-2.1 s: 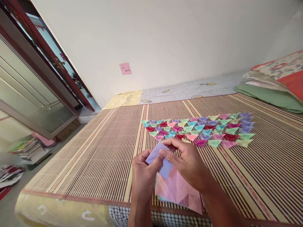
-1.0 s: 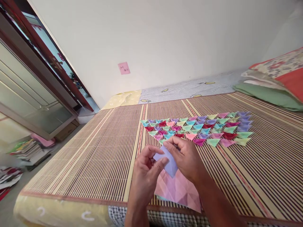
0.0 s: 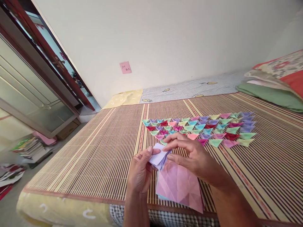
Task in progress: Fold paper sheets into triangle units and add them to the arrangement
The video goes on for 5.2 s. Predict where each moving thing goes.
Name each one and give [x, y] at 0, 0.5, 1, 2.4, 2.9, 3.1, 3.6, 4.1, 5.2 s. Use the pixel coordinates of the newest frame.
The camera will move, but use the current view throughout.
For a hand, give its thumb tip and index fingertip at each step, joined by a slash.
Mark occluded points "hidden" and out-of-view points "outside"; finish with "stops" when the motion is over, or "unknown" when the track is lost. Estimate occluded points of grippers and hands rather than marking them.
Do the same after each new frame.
lavender folded paper sheet: [159, 156] [163, 159] [164, 161] [168, 165] [165, 163] [164, 161] [164, 162] [164, 163] [170, 157]
left hand: [155, 148]/[158, 151] [161, 153]/[163, 158] [163, 153]/[164, 163] [173, 159]/[169, 168] [167, 157]/[165, 169] [166, 155]/[164, 165] [162, 151]/[158, 158] [166, 153]/[161, 152] [160, 150]/[163, 164]
right hand: [167, 154]/[163, 152] [168, 147]/[171, 156] [168, 148]/[168, 150] [168, 152]/[172, 150] [167, 152]/[173, 159] [166, 151]/[174, 159] [166, 149]/[175, 159] [166, 149]/[175, 160] [169, 141]/[172, 151]

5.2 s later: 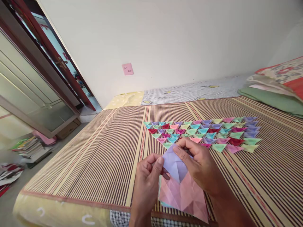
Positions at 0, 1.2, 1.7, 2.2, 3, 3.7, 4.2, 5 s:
lavender folded paper sheet: [175, 163] [168, 164] [174, 164] [174, 169] [171, 167] [181, 169] [166, 145] [163, 154]
left hand: [164, 156]/[167, 169] [171, 158]/[172, 157] [174, 160]/[172, 175] [179, 165]/[173, 171] [172, 158]/[168, 172] [174, 163]/[170, 167] [161, 151]/[159, 155] [166, 156]/[161, 158]
right hand: [174, 146]/[177, 157] [177, 143]/[181, 153] [171, 150]/[175, 159] [168, 156]/[172, 165] [172, 150]/[177, 164] [171, 152]/[173, 158] [165, 152]/[164, 150] [169, 154]/[172, 160]

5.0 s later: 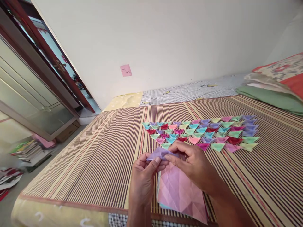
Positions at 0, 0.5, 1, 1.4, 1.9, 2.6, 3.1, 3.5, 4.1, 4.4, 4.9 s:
lavender folded paper sheet: [160, 155] [160, 156] [163, 158] [163, 157] [161, 157] [160, 153] [161, 154] [160, 156] [166, 158] [161, 164] [159, 158]
left hand: [163, 157]/[159, 159] [165, 158]/[163, 159] [167, 159]/[166, 162] [167, 158]/[166, 164] [165, 158]/[164, 165] [161, 154]/[157, 160] [160, 154]/[156, 159] [159, 154]/[153, 156] [154, 153]/[153, 150] [172, 165]/[167, 169] [163, 158]/[162, 163]
right hand: [166, 155]/[169, 160] [165, 153]/[165, 158] [165, 152]/[168, 159] [166, 150]/[170, 157] [166, 150]/[170, 160] [167, 149]/[173, 162] [167, 149]/[173, 162] [163, 151]/[164, 153] [165, 151]/[167, 158] [162, 159]/[166, 164] [161, 155]/[168, 166]

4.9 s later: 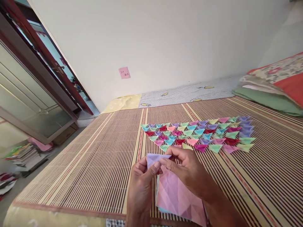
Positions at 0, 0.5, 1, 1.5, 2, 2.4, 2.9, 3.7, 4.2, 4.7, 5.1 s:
lavender folded paper sheet: [157, 160] [157, 163] [161, 168] [164, 157] [157, 165] [160, 163] [152, 162] [161, 158] [163, 162] [159, 161] [158, 161]
left hand: [161, 161]/[160, 165] [165, 163]/[162, 170] [171, 168]/[166, 176] [151, 157]/[157, 166] [168, 167]/[164, 173] [160, 160]/[160, 165] [152, 156]/[148, 159] [155, 155]/[158, 156] [158, 155]/[160, 155] [157, 154]/[159, 154] [163, 155]/[162, 159]
right hand: [159, 158]/[166, 169] [166, 156]/[166, 153] [162, 158]/[167, 166] [168, 146]/[171, 157] [158, 158]/[163, 166] [159, 162]/[170, 170] [167, 150]/[170, 156] [162, 156]/[160, 159] [166, 156]/[157, 160] [166, 154]/[158, 153] [162, 151]/[163, 160]

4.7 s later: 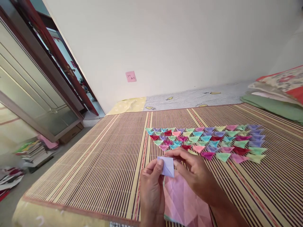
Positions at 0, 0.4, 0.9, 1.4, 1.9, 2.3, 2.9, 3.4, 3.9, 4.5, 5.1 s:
lavender folded paper sheet: [166, 166] [165, 166] [170, 169] [176, 170] [167, 165] [167, 169] [159, 162] [162, 164] [161, 163] [163, 161] [165, 165]
left hand: [164, 159]/[166, 159] [170, 161]/[169, 165] [178, 165]/[176, 175] [176, 164]/[178, 172] [165, 160]/[165, 168] [162, 160]/[163, 164] [153, 159]/[153, 162] [160, 161]/[160, 166] [155, 159]/[159, 168] [162, 160]/[154, 159] [159, 162]/[161, 160]
right hand: [174, 160]/[166, 158] [170, 156]/[170, 166] [170, 157]/[170, 168] [171, 155]/[174, 166] [169, 158]/[170, 165] [170, 158]/[172, 164] [164, 162]/[169, 169] [169, 161]/[169, 157] [166, 158]/[170, 174] [163, 158]/[167, 164] [174, 164]/[165, 161]

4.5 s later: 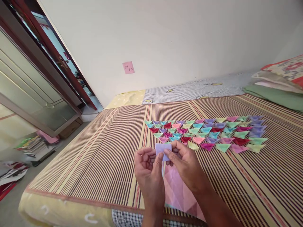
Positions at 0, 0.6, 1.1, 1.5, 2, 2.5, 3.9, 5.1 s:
lavender folded paper sheet: [163, 152] [165, 156] [165, 159] [166, 157] [167, 160] [168, 161] [162, 159] [170, 153]
left hand: [161, 152]/[153, 151] [158, 153]/[161, 152] [166, 162]/[165, 153] [167, 163]/[165, 153] [165, 158]/[168, 154] [162, 154]/[162, 157] [162, 155]/[162, 160] [170, 157]/[167, 164]
right hand: [163, 149]/[166, 155] [174, 155]/[165, 152] [171, 154]/[168, 159] [167, 161]/[163, 160] [167, 155]/[169, 162] [166, 152]/[167, 153] [170, 146]/[168, 156] [167, 152]/[170, 158]

